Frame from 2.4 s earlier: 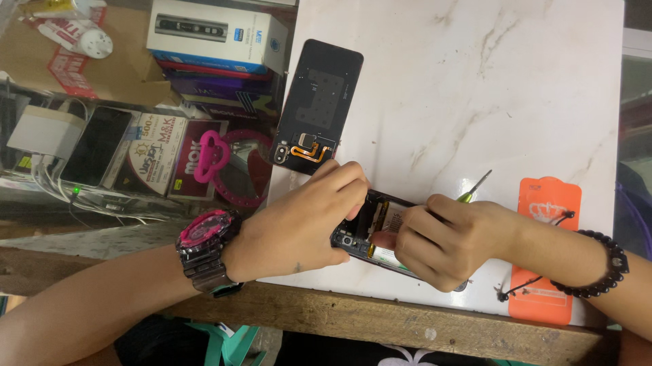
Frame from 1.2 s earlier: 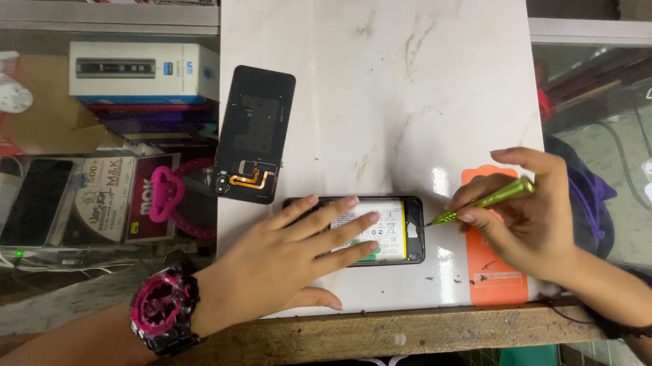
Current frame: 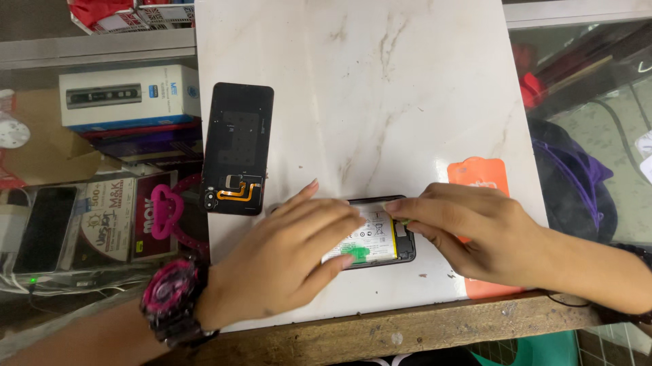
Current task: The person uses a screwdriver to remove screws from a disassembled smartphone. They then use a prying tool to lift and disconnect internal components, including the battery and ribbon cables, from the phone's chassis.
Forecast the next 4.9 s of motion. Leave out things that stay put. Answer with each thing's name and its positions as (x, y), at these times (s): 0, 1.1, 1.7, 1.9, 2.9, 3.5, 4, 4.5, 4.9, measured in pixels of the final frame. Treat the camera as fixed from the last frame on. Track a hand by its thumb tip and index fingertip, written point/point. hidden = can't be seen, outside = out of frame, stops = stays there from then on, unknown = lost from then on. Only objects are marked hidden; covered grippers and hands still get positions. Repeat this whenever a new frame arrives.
green precision screwdriver: (405, 221) hidden hidden hidden hidden hidden (445, 207) (447, 203) (433, 220)
left hand: (354, 265)/(363, 225) (423, 217)/(443, 193) (414, 223)/(448, 173) (410, 224)/(442, 188) (426, 222)/(420, 184) (431, 252)/(445, 198) (421, 240)/(432, 211) (420, 240)/(420, 218) (421, 248)/(424, 206)
right hand: (410, 233)/(402, 206) (409, 220)/(421, 173) (407, 228)/(409, 190) (410, 230)/(409, 188) (421, 218)/(401, 208) (418, 237)/(411, 221) (419, 239)/(413, 221) (423, 229)/(412, 224) (416, 228)/(407, 193)

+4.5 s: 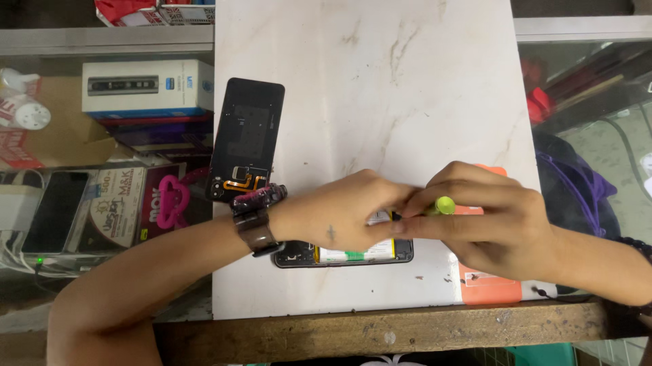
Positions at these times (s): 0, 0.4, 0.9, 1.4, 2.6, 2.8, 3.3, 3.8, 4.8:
green precision screwdriver: (441, 206) (427, 223) hidden hidden (411, 253) (410, 254) hidden hidden hidden
left hand: (414, 242)/(416, 221) (415, 250)/(421, 209) (407, 236)/(405, 208) (386, 231)/(391, 216) (226, 143)/(227, 149) (224, 143)/(225, 148) (263, 144)/(262, 149) (380, 252)/(389, 238) (395, 251)/(403, 243)
right hand: (418, 231)/(406, 225) (411, 230)/(402, 195) (439, 237)/(428, 216) (455, 225)/(422, 214) (434, 265)/(446, 254) (428, 267)/(444, 252) (433, 273)/(425, 263) (427, 282)/(420, 272) (433, 289)/(392, 270)

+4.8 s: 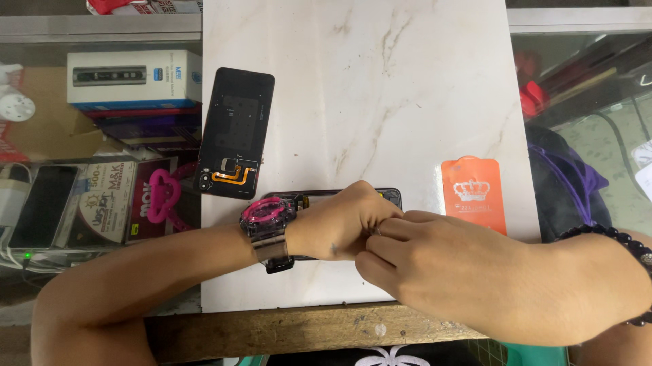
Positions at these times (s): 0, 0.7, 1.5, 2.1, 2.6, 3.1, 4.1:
left hand: (390, 251)/(399, 243) (394, 263)/(415, 240) (392, 249)/(403, 236) (389, 255)/(386, 240) (404, 243)/(407, 232) (401, 258)/(406, 240) (379, 247)/(396, 234)
right hand: (429, 290)/(388, 271) (448, 271)/(433, 253) (450, 271)/(428, 254) (442, 266)/(414, 247) (422, 267)/(398, 251) (454, 261)/(447, 246) (428, 279)/(413, 260)

